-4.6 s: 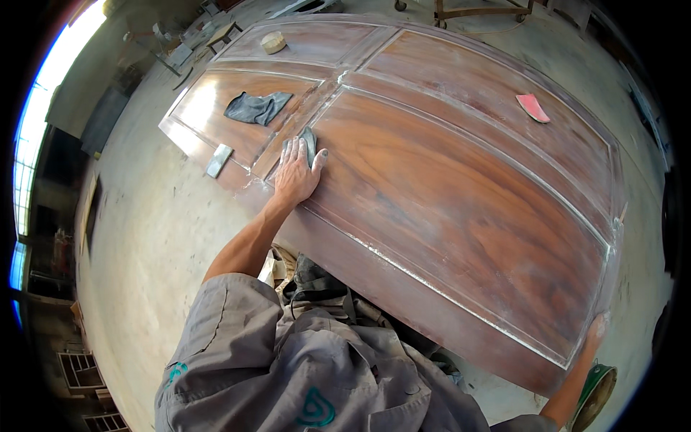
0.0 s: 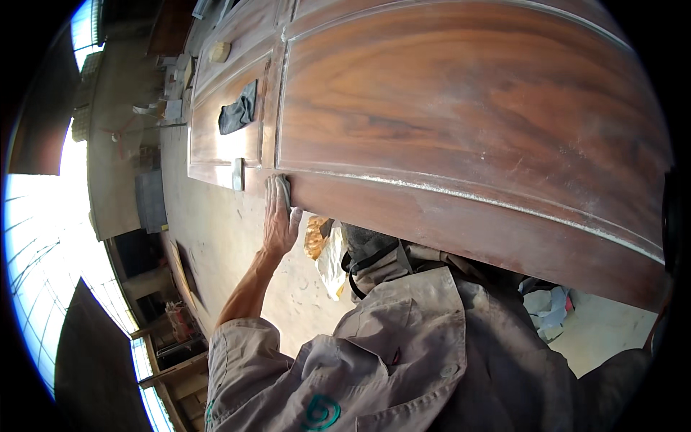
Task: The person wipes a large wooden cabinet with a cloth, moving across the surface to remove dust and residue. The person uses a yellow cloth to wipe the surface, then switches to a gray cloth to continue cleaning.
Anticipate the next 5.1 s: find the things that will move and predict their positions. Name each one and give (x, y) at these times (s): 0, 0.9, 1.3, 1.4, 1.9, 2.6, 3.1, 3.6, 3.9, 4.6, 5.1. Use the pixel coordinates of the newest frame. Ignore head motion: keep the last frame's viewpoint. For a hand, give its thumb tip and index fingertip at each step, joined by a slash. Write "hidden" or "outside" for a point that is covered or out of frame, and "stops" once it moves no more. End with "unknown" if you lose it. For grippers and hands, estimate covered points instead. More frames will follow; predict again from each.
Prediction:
folded gray sanding pad: (284, 194) (448, 222) (397, 214) (427, 164) (559, 208) (651, 301) (662, 275) (647, 263) (660, 275) hidden hidden
left hand: (314, 219)/(294, 183) (446, 268)/(467, 226) (396, 238)/(407, 201) (424, 200)/(430, 164) (547, 135)/(548, 164) outside outside outside stops

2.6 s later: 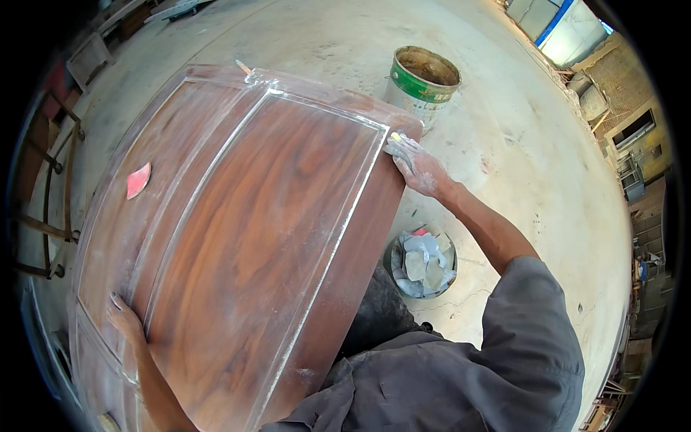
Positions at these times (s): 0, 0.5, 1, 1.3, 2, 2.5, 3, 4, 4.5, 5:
folded gray sanding pad: (399, 151) (385, 139) (375, 159) (386, 140) (388, 125) (352, 114) (274, 93) (287, 86) (278, 88) (205, 161)
right hand: (389, 179)/(382, 154) (379, 161)/(374, 139) (381, 165)/(373, 150) (393, 153)/(387, 136) (384, 137)/(376, 120) (349, 124)/(342, 113) (285, 105)/(287, 100) (291, 93)/(291, 89) (274, 97)/(273, 91) (215, 160)/(207, 149)

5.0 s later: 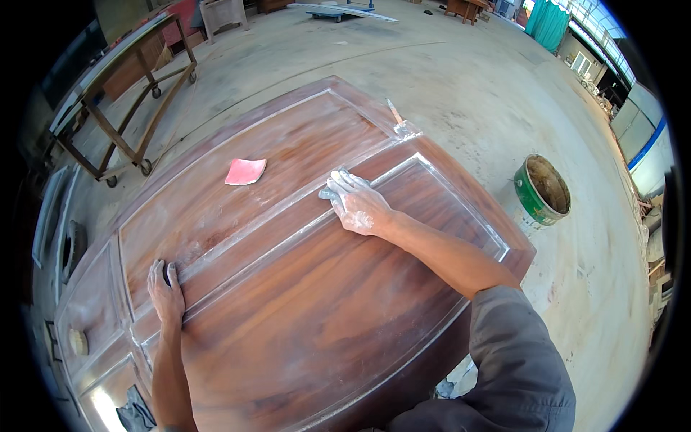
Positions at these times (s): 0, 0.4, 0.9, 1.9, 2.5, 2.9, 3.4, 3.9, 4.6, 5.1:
folded gray sanding pad: (334, 190) (335, 187) (335, 180) (353, 175) (410, 160) (293, 239) (158, 375) (292, 425) (461, 200) (405, 164)
left hand: (169, 267)/(160, 262) (175, 261)/(165, 258) (140, 351)/(132, 345) (138, 353)/(133, 346) (138, 355)/(132, 349) (139, 350)/(133, 345) (139, 354)/(134, 346) (131, 357)/(124, 348) stops
right hand: (344, 195)/(340, 178) (334, 196)/(326, 181) (329, 191)/(323, 174) (348, 191)/(347, 176) (404, 170)/(400, 164) (301, 250)/(285, 242) (168, 381)/(162, 371) outside/(293, 429) (457, 207)/(459, 199) (409, 162)/(417, 152)

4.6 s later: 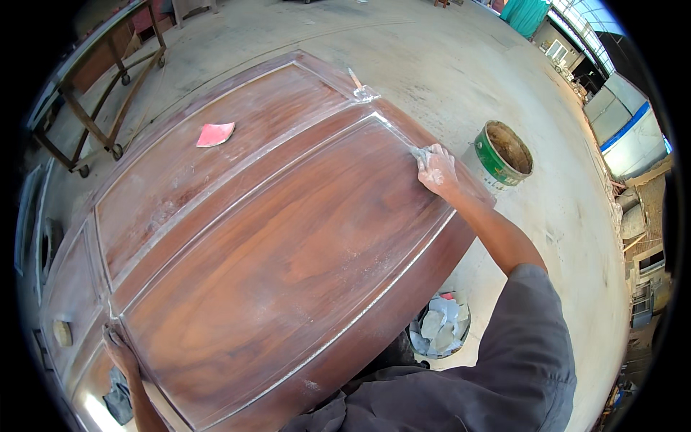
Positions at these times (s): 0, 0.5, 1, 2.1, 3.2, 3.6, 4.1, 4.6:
folded gray sanding pad: (422, 157) (367, 125) (332, 152) (372, 128) (369, 170) (157, 366) (427, 160) (177, 388)
left hand: (111, 332)/(104, 325) (110, 331)/(106, 327) (114, 330)/(110, 326) (114, 333)/(111, 327) (114, 328)/(109, 322) (114, 321)/(110, 315) (113, 324)/(109, 318) (114, 318)/(110, 314)
right hand: (418, 163)/(420, 156) (371, 122)/(379, 114) (319, 168)/(326, 140) (362, 144)/(366, 122) (367, 186)/(365, 158) (171, 393)/(150, 367) (418, 172)/(420, 149) (198, 417)/(175, 390)

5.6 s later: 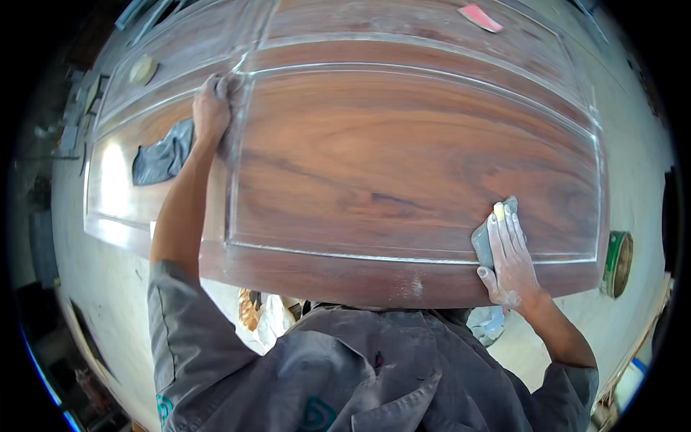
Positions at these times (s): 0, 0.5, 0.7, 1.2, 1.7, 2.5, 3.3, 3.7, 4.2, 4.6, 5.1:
folded gray sanding pad: (492, 232) (286, 232) (259, 231) (589, 238) (566, 264) (306, 267) (603, 290) (612, 287) (588, 141) (355, 0) (355, 0)
left hand: (221, 82)/(218, 78) (228, 78)/(225, 79) (215, 87)/(212, 81) (209, 87)/(207, 81) (205, 88)/(204, 82) (227, 81)/(229, 86) (213, 92)/(211, 86) (214, 89)/(208, 82) (221, 90)/(219, 87) (230, 85)/(226, 82) (158, 84)/(140, 76)
right hand: (482, 263)/(498, 213) (276, 281)/(269, 225) (262, 278)/(254, 226) (575, 242)/(591, 226) (563, 272)/(580, 254) (319, 307)/(289, 268) (593, 288)/(601, 277) (606, 286)/(612, 282) (582, 145)/(585, 135) (372, 42)/(390, 2) (363, 53)/(375, 25)

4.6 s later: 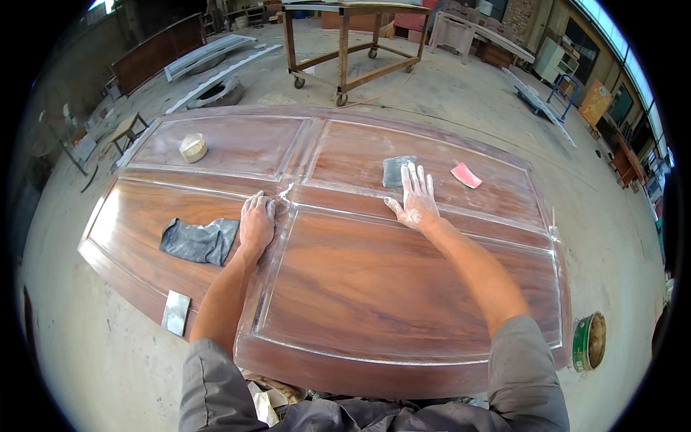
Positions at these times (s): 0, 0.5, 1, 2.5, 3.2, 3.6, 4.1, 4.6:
small cream bowl of white powder: (193, 148) (191, 150) (198, 154) (230, 159) stops
left hand: (272, 203)/(267, 198) (200, 166)/(189, 147) (198, 156)/(198, 151) (215, 148)/(217, 146) (344, 266)/(351, 262) (389, 177)/(394, 172) (561, 236)/(561, 235) (550, 244)/(549, 241)
right hand: (388, 200)/(406, 168) (378, 207)/(390, 184) (380, 208)/(392, 186) (366, 203)/(379, 182) (430, 257)/(433, 229) (522, 360)/(534, 344) stops

